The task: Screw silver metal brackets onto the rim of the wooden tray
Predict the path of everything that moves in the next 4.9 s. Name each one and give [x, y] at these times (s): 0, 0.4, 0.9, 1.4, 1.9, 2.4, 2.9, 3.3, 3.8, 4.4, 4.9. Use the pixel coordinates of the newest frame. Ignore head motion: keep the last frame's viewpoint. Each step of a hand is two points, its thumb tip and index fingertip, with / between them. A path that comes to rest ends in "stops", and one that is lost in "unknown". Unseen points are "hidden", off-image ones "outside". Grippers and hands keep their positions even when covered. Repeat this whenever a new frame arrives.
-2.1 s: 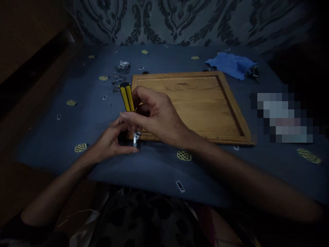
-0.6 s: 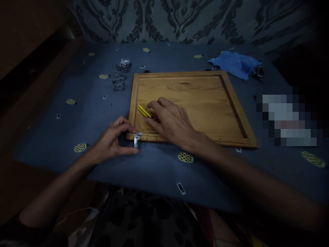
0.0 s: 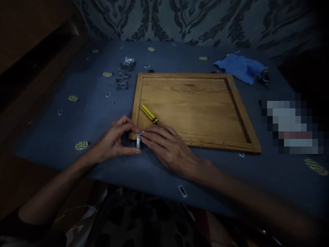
yellow and black screwdriver: [154, 119] [154, 119] [154, 119] [154, 119] [154, 119] [155, 117] [130, 88] [127, 96] [135, 104] [138, 107] [139, 110]
left hand: [142, 153]/[140, 134] [143, 153]/[140, 134] [143, 153]/[140, 134] [142, 152]/[140, 134] [134, 129]/[133, 121] [146, 115]/[149, 111] [121, 74]/[111, 70] [108, 66]/[107, 66] [120, 77]/[119, 75] [127, 84]/[127, 80] [126, 90]/[131, 78]

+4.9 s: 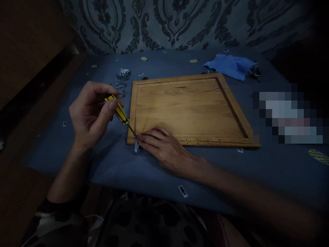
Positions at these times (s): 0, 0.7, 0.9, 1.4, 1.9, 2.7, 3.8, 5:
yellow and black screwdriver: [122, 117] [124, 114] [124, 114] [126, 113] stops
left hand: [117, 101]/[119, 90] [126, 104]/[113, 86] [124, 102]/[115, 87] [129, 107]/[117, 86] [132, 111]/[122, 87] [135, 114]/[121, 86] [129, 114]/[123, 86] [131, 117]/[122, 88]

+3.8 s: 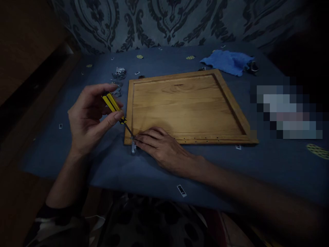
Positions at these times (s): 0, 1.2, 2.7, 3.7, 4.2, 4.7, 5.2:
yellow and black screwdriver: [119, 114] [119, 114] [117, 115] [111, 115] [115, 117] stops
left hand: [124, 115]/[115, 86] [126, 118]/[114, 88] [129, 121]/[116, 91] [121, 114]/[111, 85] [126, 120]/[117, 90] [127, 120]/[121, 90] [128, 125]/[119, 91]

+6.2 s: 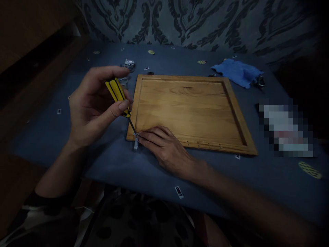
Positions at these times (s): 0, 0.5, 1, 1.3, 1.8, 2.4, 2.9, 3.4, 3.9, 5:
yellow and black screwdriver: [123, 106] [128, 109] [129, 110] [130, 110] [129, 110] [125, 108] [129, 109] stops
left hand: [131, 107]/[129, 70] [138, 111]/[137, 79] [138, 112]/[138, 79] [136, 112]/[143, 81] [138, 120]/[139, 79] [134, 115]/[130, 75] [139, 123]/[134, 80] [138, 120]/[133, 78] [136, 123]/[133, 80] [140, 111]/[132, 77]

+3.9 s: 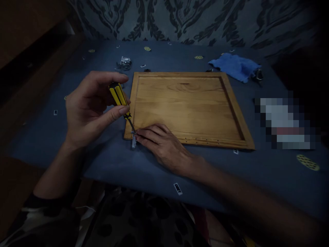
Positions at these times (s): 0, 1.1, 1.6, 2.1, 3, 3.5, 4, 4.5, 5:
yellow and black screwdriver: [124, 107] [122, 108] [123, 109] [125, 109] [135, 105] [140, 104] [131, 109] [123, 101] [128, 106]
left hand: [132, 121]/[125, 77] [135, 109]/[124, 74] [137, 121]/[122, 78] [137, 119]/[132, 79] unknown

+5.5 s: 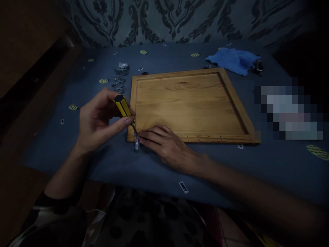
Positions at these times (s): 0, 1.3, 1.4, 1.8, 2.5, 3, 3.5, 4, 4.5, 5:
left hand: [136, 123]/[128, 104] [142, 127]/[137, 102] [140, 124]/[138, 100] [133, 118]/[125, 97] [140, 128]/[126, 105] [138, 129]/[135, 111] [142, 132]/[137, 113] [134, 122]/[133, 95] [138, 130]/[132, 103] [139, 129]/[134, 106]

